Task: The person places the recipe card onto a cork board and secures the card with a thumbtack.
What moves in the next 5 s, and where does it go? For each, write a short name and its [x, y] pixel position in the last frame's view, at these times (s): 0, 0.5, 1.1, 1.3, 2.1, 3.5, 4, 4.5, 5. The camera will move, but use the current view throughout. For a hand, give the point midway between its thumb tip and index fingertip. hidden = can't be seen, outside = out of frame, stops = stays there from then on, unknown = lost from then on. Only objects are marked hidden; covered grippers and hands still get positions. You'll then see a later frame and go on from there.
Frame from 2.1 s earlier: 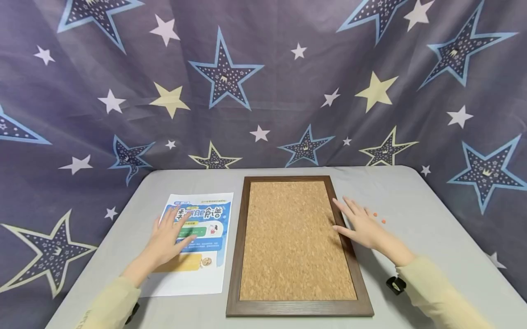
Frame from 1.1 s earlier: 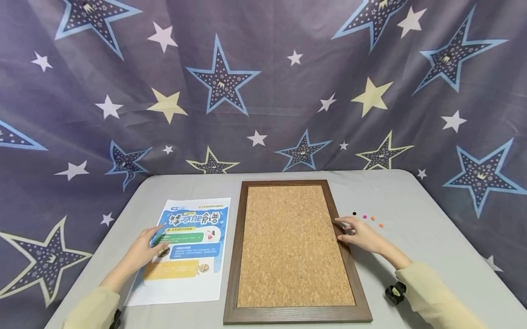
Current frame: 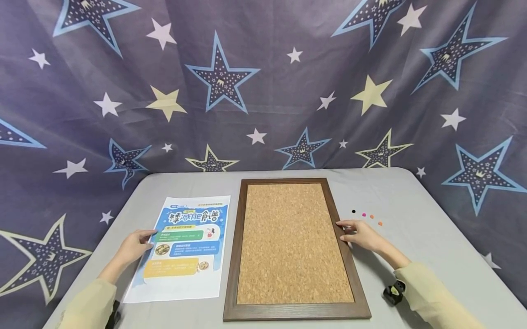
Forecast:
printed recipe card: [184, 246] [185, 245] [181, 239] [181, 236] [210, 224] [277, 225] [286, 230] [291, 234] [292, 236]
left hand: [149, 238] [147, 239] [145, 234] [145, 231] [172, 220] [234, 220] [244, 224] [248, 226] [249, 226]

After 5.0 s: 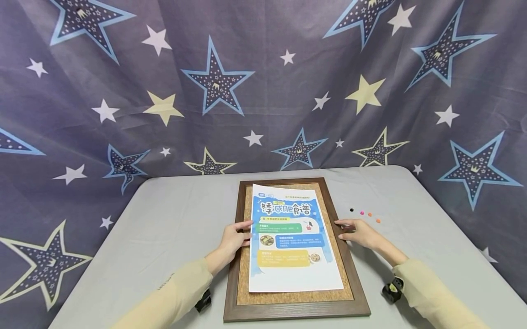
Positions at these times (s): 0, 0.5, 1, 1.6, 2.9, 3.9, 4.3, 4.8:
left hand: [248, 227] [247, 228] [247, 228] [248, 228] [254, 242] [254, 249] unknown
right hand: [330, 228] [330, 228] [330, 228] [330, 228] [345, 219] [366, 214] [369, 217] [370, 220]

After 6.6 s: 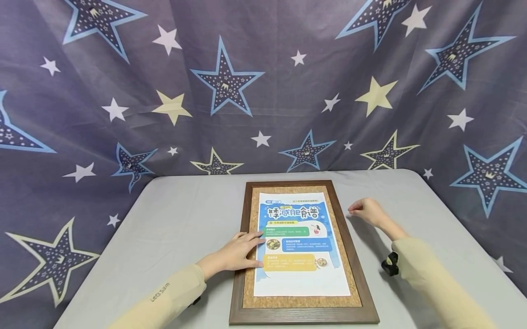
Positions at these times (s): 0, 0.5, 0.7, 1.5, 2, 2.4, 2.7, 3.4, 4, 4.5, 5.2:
coral orange thumbtack: [351, 211] [334, 207] [329, 205] [293, 201] [282, 199] [272, 198] [267, 197] [263, 196] stops
right hand: [344, 211] [328, 206] [322, 205] [286, 201] [275, 199] [266, 196] [261, 195] stops

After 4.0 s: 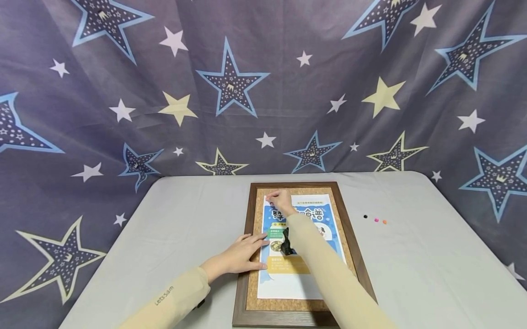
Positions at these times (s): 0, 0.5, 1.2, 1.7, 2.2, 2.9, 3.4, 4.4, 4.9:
right hand: [262, 197] [263, 197] [262, 198] [263, 198] [262, 197] [261, 196] [260, 196] [276, 199] [297, 199]

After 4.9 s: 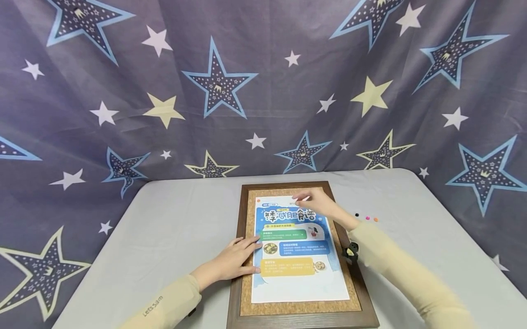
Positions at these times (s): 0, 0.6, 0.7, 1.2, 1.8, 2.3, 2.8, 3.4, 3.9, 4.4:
orange thumbtack: [375, 219] [375, 219] [375, 219] [375, 219] [375, 219] [375, 219] [375, 219] [376, 220] [374, 218] [365, 211]
right hand: [289, 201] [319, 202] [324, 202] [349, 204] [366, 209] [369, 214] [368, 217] [368, 219] [367, 219] [358, 210]

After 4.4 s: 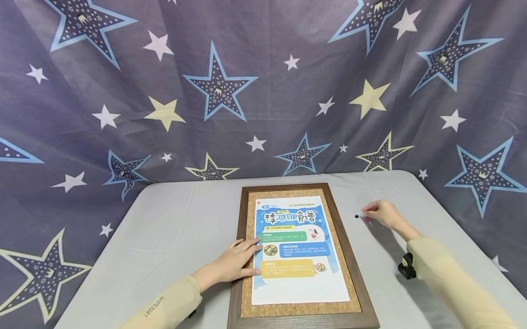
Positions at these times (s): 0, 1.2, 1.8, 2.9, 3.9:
orange thumbtack: [364, 212] [334, 204] [326, 200] [319, 200] [317, 200]
right hand: [357, 211] [328, 203] [320, 199] [312, 198] [313, 199]

